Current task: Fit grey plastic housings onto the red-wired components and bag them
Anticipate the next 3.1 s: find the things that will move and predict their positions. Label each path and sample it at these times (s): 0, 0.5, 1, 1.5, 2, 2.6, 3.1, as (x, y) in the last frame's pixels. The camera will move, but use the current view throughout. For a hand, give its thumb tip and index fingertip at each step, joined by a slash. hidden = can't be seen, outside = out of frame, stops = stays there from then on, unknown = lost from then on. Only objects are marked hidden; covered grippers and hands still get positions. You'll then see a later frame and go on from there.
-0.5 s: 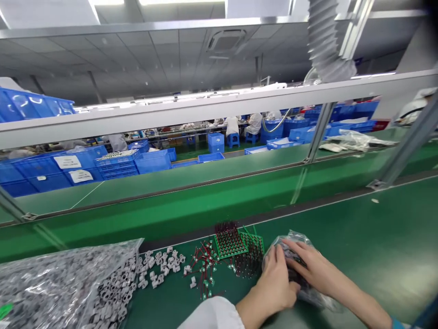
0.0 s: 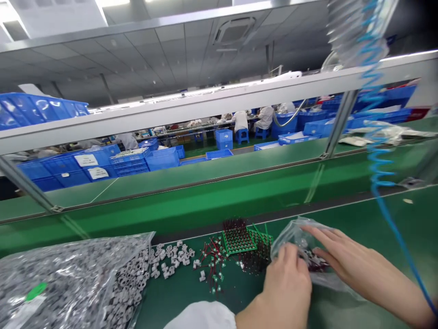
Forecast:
clear plastic bag of assembled parts: (304, 264) (291, 255) stops
grey plastic housing: hidden hidden (189, 268) (199, 284) (202, 288) stops
red-wired component: hidden hidden hidden (220, 277) (207, 286) (208, 290) (208, 293)
left hand: (303, 297)/(310, 266) (191, 270)/(203, 259) (184, 277)/(194, 272) (202, 291)/(206, 279) (208, 296)/(207, 284) (208, 299)/(206, 284) (205, 294)/(205, 285)

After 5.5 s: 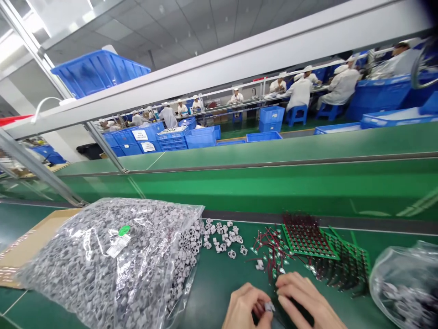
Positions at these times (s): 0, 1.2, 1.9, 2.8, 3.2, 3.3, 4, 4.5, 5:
grey plastic housing: hidden hidden (255, 276) (261, 282) (264, 284) (264, 283) (264, 286) (262, 286) (264, 293)
red-wired component: hidden (265, 254) (276, 267) (264, 281) (263, 283) (263, 282) (262, 285) (262, 285) (264, 294)
left hand: (265, 317)/(274, 307) (231, 256)/(240, 252) (258, 284)/(261, 271) (265, 291)/(265, 277) (263, 291)/(272, 281) (265, 291)/(273, 280) (264, 288)/(270, 283) (262, 287)/(271, 282) (262, 298)/(273, 290)
right hand: (282, 294)/(279, 292) (271, 257)/(266, 261) (280, 265)/(285, 276) (268, 279)/(276, 292) (268, 277)/(279, 291) (268, 276)/(280, 291) (265, 286)/(271, 294) (269, 288)/(273, 297) (270, 294)/(276, 311)

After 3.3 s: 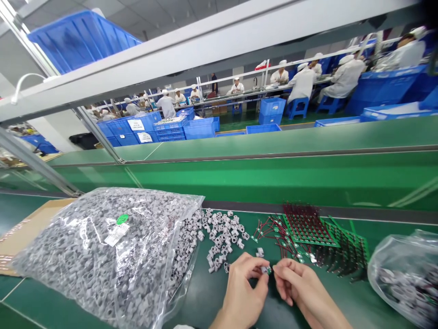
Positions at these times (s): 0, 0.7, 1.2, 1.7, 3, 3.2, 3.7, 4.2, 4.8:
grey plastic housing: (265, 270) (264, 272) (262, 272) (264, 279) (265, 271) hidden hidden hidden (268, 288)
red-wired component: (270, 271) (268, 273) (267, 273) (268, 281) (271, 295) (282, 305) stops
red-wired component: hidden hidden hidden hidden (285, 258) (288, 257) (287, 268) (291, 279) (295, 268)
left hand: (265, 277)/(274, 267) (265, 274)/(270, 269) (262, 274)/(271, 269) (262, 284)/(273, 276) (270, 270)/(272, 265) (273, 278)/(275, 276) (287, 274)/(284, 277) (283, 280)/(290, 285) (248, 245)/(256, 241)
right hand: (269, 264)/(280, 277) (266, 273)/(272, 280) (269, 274)/(273, 283) (270, 280)/(276, 296) (284, 250)/(287, 259) (289, 251)/(290, 260) (288, 263)/(287, 271) (293, 276)/(300, 289) (298, 264)/(306, 278)

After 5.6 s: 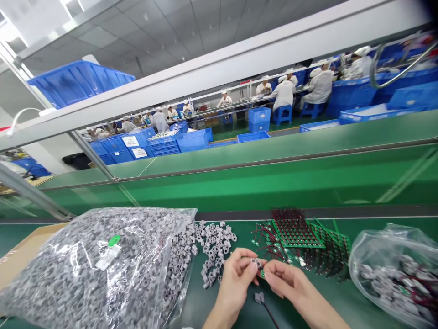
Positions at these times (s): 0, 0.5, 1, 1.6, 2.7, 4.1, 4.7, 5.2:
grey plastic housing: (257, 263) (260, 271) (259, 273) (273, 290) hidden hidden hidden hidden
red-wired component: (263, 273) (265, 275) (264, 274) (277, 293) hidden hidden hidden hidden
grey plastic housing: (251, 260) (251, 260) (251, 260) (251, 260) (261, 268) (264, 280) (259, 304) hidden
red-wired component: hidden hidden hidden (279, 263) (272, 273) (267, 281) (264, 312) hidden
left hand: (259, 261)/(256, 257) (264, 272)/(266, 265) (259, 279)/(266, 271) (270, 299)/(277, 289) (266, 266)/(262, 262) (262, 287)/(269, 280) (255, 315)/(260, 304) (217, 285)/(229, 281)
right hand: (262, 269)/(270, 286) (263, 271)/(272, 285) (265, 273)/(272, 285) (278, 269)/(283, 278) (275, 269)/(275, 281) (270, 283)/(272, 294) (277, 253)/(283, 263) (280, 248)/(279, 249)

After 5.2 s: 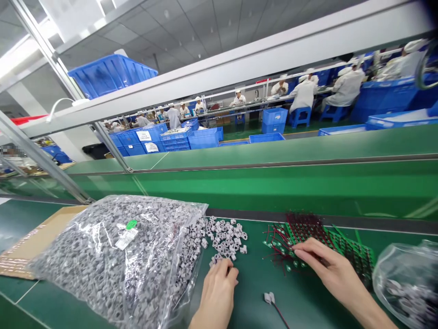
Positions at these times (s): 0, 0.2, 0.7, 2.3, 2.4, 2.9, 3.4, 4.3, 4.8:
grey plastic housing: hidden (238, 265) (268, 266) (264, 312) (263, 321) hidden hidden hidden hidden
red-wired component: (292, 252) (296, 261) (281, 268) (270, 316) hidden hidden hidden hidden hidden
grey plastic housing: hidden hidden hidden hidden hidden (220, 270) (260, 277) (262, 280) (259, 294)
red-wired component: hidden hidden hidden (289, 266) (289, 266) (284, 265) (268, 283) (267, 284) (262, 295)
left hand: (226, 280)/(238, 278) (236, 270)/(245, 263) (274, 265)/(269, 259) (261, 321)/(265, 303) (248, 309)/(254, 298) (220, 272)/(227, 274) (266, 282)/(260, 271) (267, 284)/(268, 279) (259, 300)/(264, 293)
right hand: (295, 252)/(294, 253) (297, 255)/(294, 258) (282, 266)/(285, 280) (290, 262)/(292, 271) (289, 263)/(294, 273) (284, 268)/(288, 279) (266, 274)/(268, 284) (267, 283)/(272, 294) (263, 297)/(272, 311)

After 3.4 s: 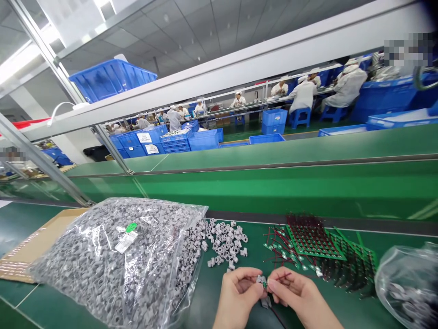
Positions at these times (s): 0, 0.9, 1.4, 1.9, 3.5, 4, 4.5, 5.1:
grey plastic housing: (261, 281) (263, 284) (260, 298) (259, 309) hidden hidden hidden (259, 311)
red-wired component: (268, 287) (267, 288) (263, 299) (266, 317) hidden hidden hidden hidden
grey plastic housing: hidden hidden hidden hidden (262, 286) (261, 298) (260, 310) (267, 318)
red-wired component: hidden hidden hidden (292, 271) (266, 288) (263, 300) (268, 317) hidden
left hand: (267, 285)/(261, 274) (268, 288)/(269, 282) (260, 304)/(265, 297) (254, 311)/(256, 305) (259, 291)/(264, 282) (253, 306)/(264, 302) (253, 304)/(257, 296) (229, 262)/(227, 263)
right hand: (267, 277)/(269, 287) (268, 286)/(273, 297) (263, 301)/(273, 315) (294, 268)/(299, 278) (265, 286)/(274, 300) unknown

